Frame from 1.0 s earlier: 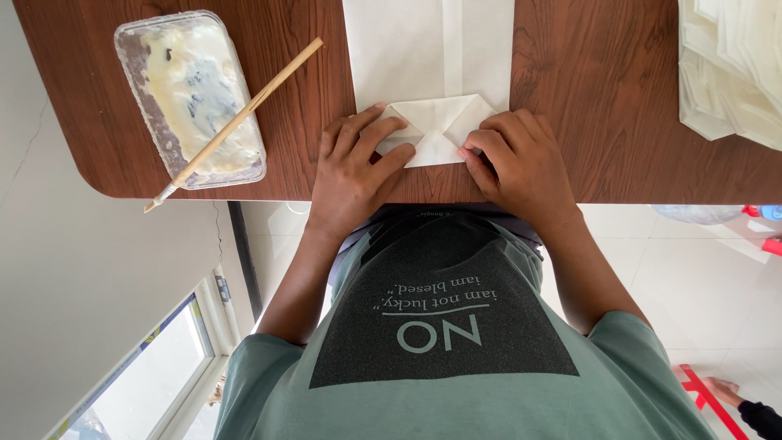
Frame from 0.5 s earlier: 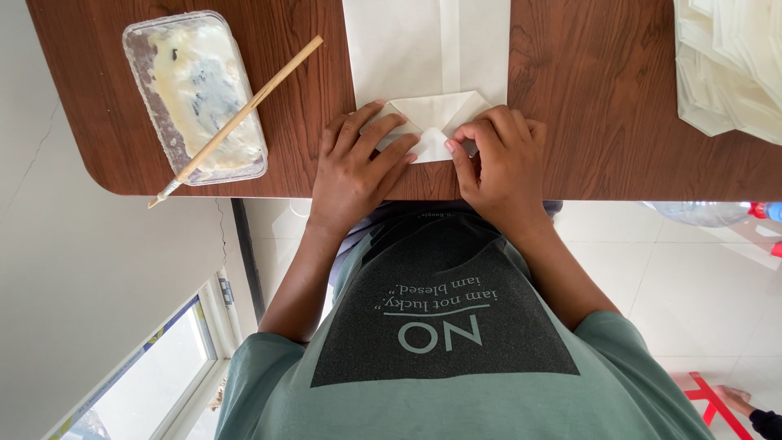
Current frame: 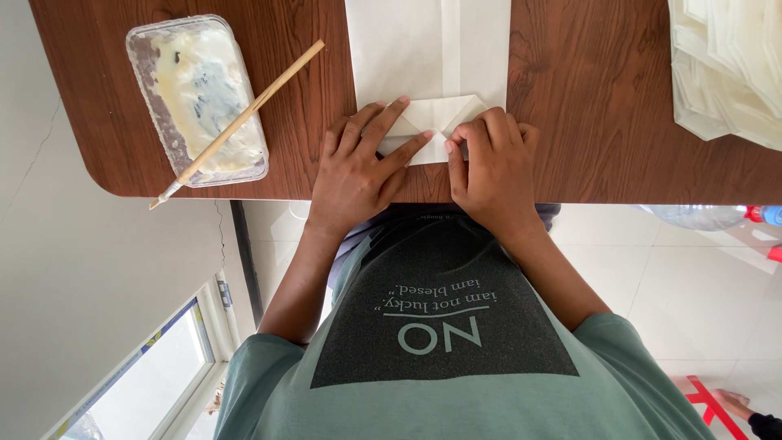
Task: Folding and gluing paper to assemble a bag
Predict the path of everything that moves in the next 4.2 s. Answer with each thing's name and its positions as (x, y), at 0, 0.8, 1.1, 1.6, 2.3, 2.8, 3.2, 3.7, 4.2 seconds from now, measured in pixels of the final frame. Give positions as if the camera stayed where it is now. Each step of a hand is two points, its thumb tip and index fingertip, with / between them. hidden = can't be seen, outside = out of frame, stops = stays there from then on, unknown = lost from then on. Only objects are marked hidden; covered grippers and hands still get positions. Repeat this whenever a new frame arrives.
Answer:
white paper bag: (429, 70) (427, 71) (425, 73) (429, 81) (450, 148) (492, 155) (370, 183) (480, 128) (722, 73)
yellow cardboard template: hidden hidden hidden hidden (428, 24) (437, 34) (162, 120) (140, 96) (375, 11)
left hand: (411, 155)/(429, 138) (412, 142)/(427, 130) (417, 140)/(411, 95) (432, 174)/(427, 150) (442, 239)/(443, 242) (408, 273)/(347, 189) (205, 181)/(194, 165) (25, 191)/(11, 154) (349, 69)/(307, 56)
right hand: (450, 141)/(458, 142) (436, 128)/(463, 100) (443, 135)/(456, 93) (451, 162)/(461, 154) (463, 235)/(459, 253) (498, 261)/(491, 267) (451, 256)/(455, 262) (533, 207)/(537, 221) (615, 200)/(602, 194)

